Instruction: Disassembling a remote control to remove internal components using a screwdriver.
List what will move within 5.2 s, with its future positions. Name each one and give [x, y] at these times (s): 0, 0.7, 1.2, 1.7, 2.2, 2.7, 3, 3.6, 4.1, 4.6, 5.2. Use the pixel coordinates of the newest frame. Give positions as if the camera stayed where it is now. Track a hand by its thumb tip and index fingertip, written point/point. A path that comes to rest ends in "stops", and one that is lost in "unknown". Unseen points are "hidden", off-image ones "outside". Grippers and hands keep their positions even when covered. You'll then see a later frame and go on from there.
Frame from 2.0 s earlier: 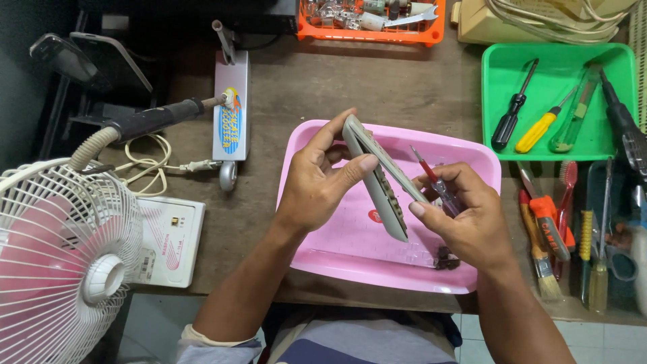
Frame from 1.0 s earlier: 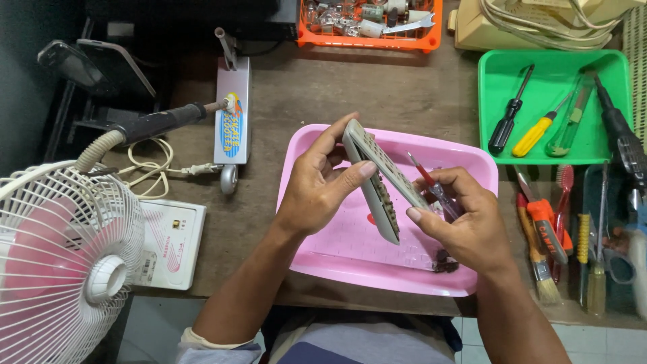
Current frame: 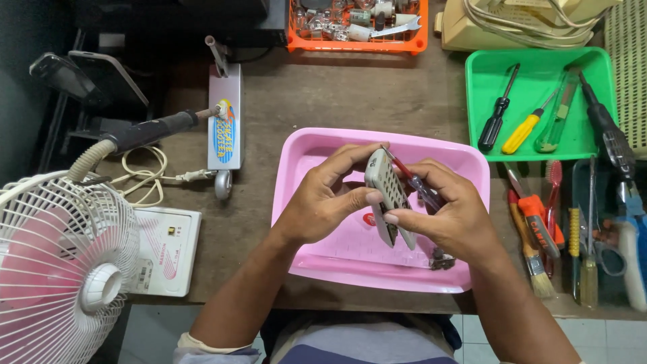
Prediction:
grey remote control: [388, 194] [390, 197] [390, 199] [389, 200] [373, 184] [361, 179] [361, 177] [361, 176] [356, 174] [360, 176] [363, 171]
small red-shafted tester screwdriver: [414, 181] [415, 184] [418, 188] [418, 189] [432, 192] [414, 218] [413, 219] [414, 215] [417, 215] [416, 212] [413, 198]
left hand: [380, 194]/[383, 145] [385, 201]/[387, 160] [385, 196]/[390, 152] [384, 196]/[391, 151] [385, 196]/[373, 149] [379, 186]/[355, 148] [378, 183]/[352, 149] [375, 181]/[350, 150] [378, 178]/[349, 145] [382, 180]/[354, 147] [376, 183]/[351, 136]
right hand: [387, 215]/[394, 172] [389, 218]/[394, 176] [390, 216]/[395, 181] [392, 217]/[395, 182] [439, 206]/[424, 182] [421, 237]/[411, 205] [416, 235]/[408, 204] [423, 224]/[403, 205] [423, 231]/[411, 202] [423, 228]/[405, 196] [421, 214]/[406, 182]

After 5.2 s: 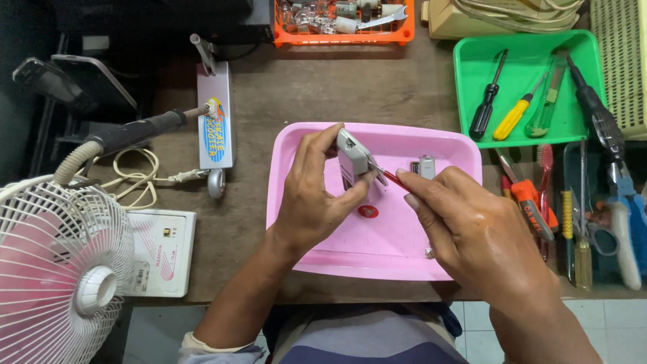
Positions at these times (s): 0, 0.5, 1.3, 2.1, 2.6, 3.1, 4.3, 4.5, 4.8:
small red-shafted tester screwdriver: [404, 186] [411, 189] [383, 187] [371, 178] [367, 178] [370, 176] [382, 183] [379, 182] [375, 178]
left hand: [368, 173]/[340, 127] [356, 170]/[332, 125] [354, 170]/[331, 127] [350, 168]/[332, 129] [350, 167]/[330, 126] [353, 168]/[334, 126] [355, 161]/[332, 129] stops
right hand: [413, 202]/[397, 171] [426, 214]/[406, 175] [392, 207]/[370, 167] [382, 201]/[368, 167] [378, 200]/[363, 165] [383, 200]/[372, 165] [392, 199]/[382, 165] [387, 198]/[377, 165] [384, 195]/[375, 159]

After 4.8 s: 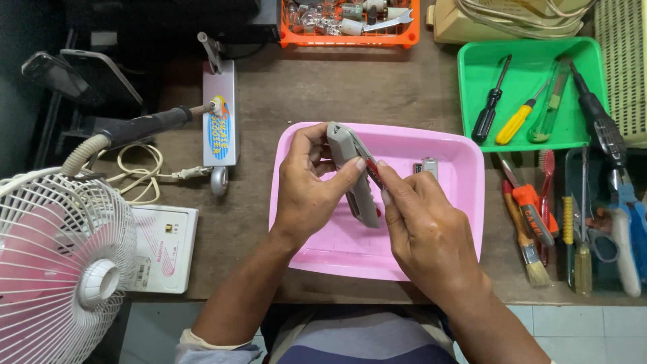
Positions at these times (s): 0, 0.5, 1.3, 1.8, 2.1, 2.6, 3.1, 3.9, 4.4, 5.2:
grey remote control: [354, 173] [357, 181] [363, 185] [362, 185] [363, 186] [363, 185] [369, 164] [365, 179] [362, 174] [352, 165]
small red-shafted tester screwdriver: [379, 180] [387, 174] [412, 187] [413, 186] [414, 185] [405, 188] [388, 172] [397, 178] [401, 178] [373, 188]
left hand: [359, 162]/[338, 132] [359, 167]/[343, 133] [356, 176]/[352, 131] [352, 175]/[354, 127] [351, 178]/[357, 128] [343, 171]/[352, 120] [348, 150]/[353, 125] [372, 181]/[360, 125] [372, 175]/[352, 129] [365, 171]/[339, 123]
right hand: [387, 197]/[379, 161] [396, 187]/[375, 160] [377, 217]/[400, 191] [375, 217]/[402, 190] [374, 220]/[401, 191] [367, 221]/[392, 184] [355, 207]/[396, 168] [371, 199]/[385, 179] [398, 182]/[389, 158] [376, 202]/[374, 165]

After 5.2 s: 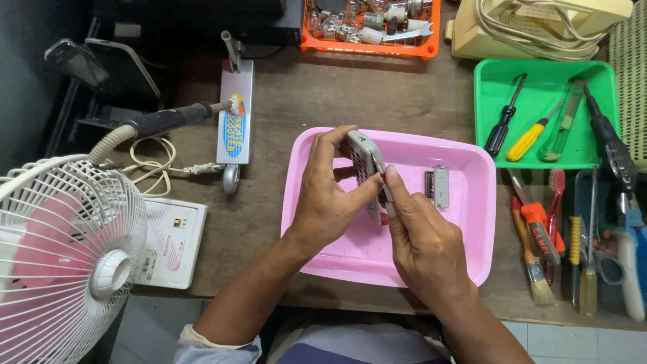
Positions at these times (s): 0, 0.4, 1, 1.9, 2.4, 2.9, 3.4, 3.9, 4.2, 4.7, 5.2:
small red-shafted tester screwdriver: [388, 196] [388, 183] [403, 198] [393, 188] [399, 196] [397, 186] [399, 187] [414, 198] [408, 187] [416, 194] [415, 194]
left hand: [380, 178]/[358, 130] [378, 172]/[355, 130] [382, 177]/[354, 134] [380, 177]/[353, 132] [378, 174]/[350, 132] [386, 177]/[358, 135] [384, 177]/[353, 137] [377, 178]/[354, 140] [379, 180]/[356, 141] stops
right hand: [390, 210]/[392, 173] [393, 212]/[391, 172] [409, 211]/[390, 175] [396, 215]/[394, 174] [407, 205]/[388, 171] [401, 213]/[400, 173] [409, 216]/[400, 176] [425, 216]/[401, 180] [426, 217]/[404, 179] stops

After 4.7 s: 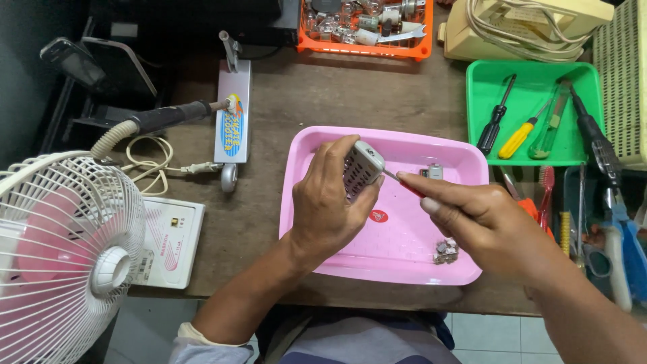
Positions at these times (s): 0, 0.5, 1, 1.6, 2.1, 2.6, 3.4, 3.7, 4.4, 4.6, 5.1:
small red-shafted tester screwdriver: [412, 189] [411, 189] [411, 193] [417, 190] [402, 198] [401, 196] [399, 187] [400, 199] [397, 186] [397, 185] [399, 197]
right hand: [427, 207]/[399, 178] [426, 210]/[401, 179] [424, 205]/[395, 180] [427, 208]/[403, 176] [412, 216]/[393, 177] [404, 215]/[392, 181] [413, 212]/[401, 179] [405, 216]/[392, 180] [412, 211]/[400, 180] [416, 208]/[400, 179] [402, 219]/[395, 181]

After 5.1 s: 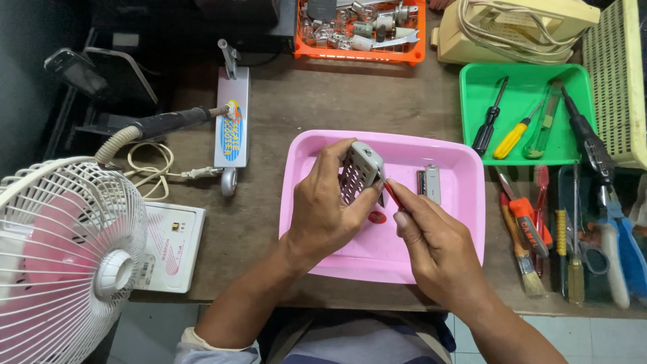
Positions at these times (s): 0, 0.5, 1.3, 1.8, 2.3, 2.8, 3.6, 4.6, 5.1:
grey remote control: [361, 173] [359, 175] [388, 189] [388, 188] [393, 187] [389, 184] [381, 174] [383, 206] [387, 196]
small red-shafted tester screwdriver: [395, 198] [390, 188] [422, 195] [418, 192] [418, 197] [454, 193] [548, 203] [444, 150] [425, 165]
left hand: [374, 186]/[351, 143] [375, 187]/[354, 144] [393, 203]/[380, 145] [384, 193]/[384, 141] [387, 193]/[390, 145] [394, 206]/[394, 152] [385, 192]/[382, 143] [392, 181]/[405, 158] [403, 195]/[393, 142]
right hand: [398, 219]/[391, 182] [409, 208]/[394, 182] [387, 221]/[412, 192] [388, 219]/[392, 172] [390, 218]/[397, 172] [419, 214]/[445, 182] [469, 234]/[514, 201] [423, 157]/[426, 150] [406, 177]/[409, 158]

